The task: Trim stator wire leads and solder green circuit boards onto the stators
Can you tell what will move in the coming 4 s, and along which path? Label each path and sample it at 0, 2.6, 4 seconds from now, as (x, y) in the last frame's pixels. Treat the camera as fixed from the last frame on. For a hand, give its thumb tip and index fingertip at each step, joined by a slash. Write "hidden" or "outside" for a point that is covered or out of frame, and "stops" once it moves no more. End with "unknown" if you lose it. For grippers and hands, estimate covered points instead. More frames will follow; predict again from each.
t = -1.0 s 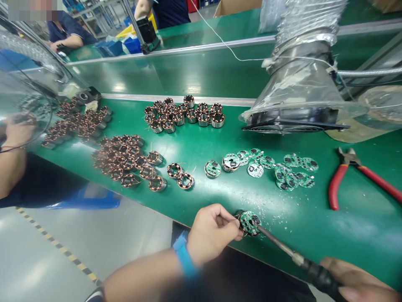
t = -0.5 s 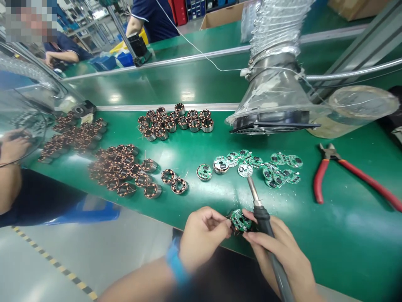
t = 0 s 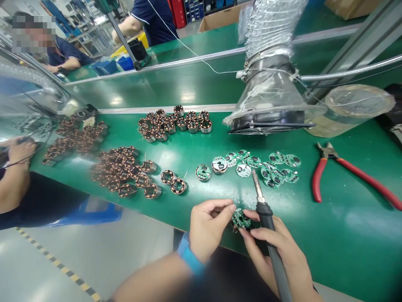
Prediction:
soldering iron: (266, 216) (289, 227) (307, 215)
stator with green circuit board: (241, 219) (243, 218) (226, 206)
left hand: (234, 206)/(234, 203) (230, 221)/(235, 221) (224, 211)/(225, 196)
right hand: (247, 230)/(249, 233) (283, 247)/(272, 236) (280, 221)/(273, 216)

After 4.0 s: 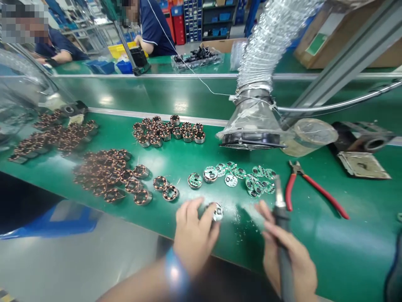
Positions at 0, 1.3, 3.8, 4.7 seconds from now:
soldering iron: (282, 221) (240, 206) hidden (236, 208)
stator with green circuit board: (215, 212) (187, 167) stops
copper-wound stator: (171, 193) (214, 215) stops
left hand: (213, 217)/(215, 203) (201, 202)/(203, 215) (202, 213)/(208, 213) (204, 218)/(213, 208)
right hand: (261, 226)/(256, 221) (230, 223)/(223, 223) unknown

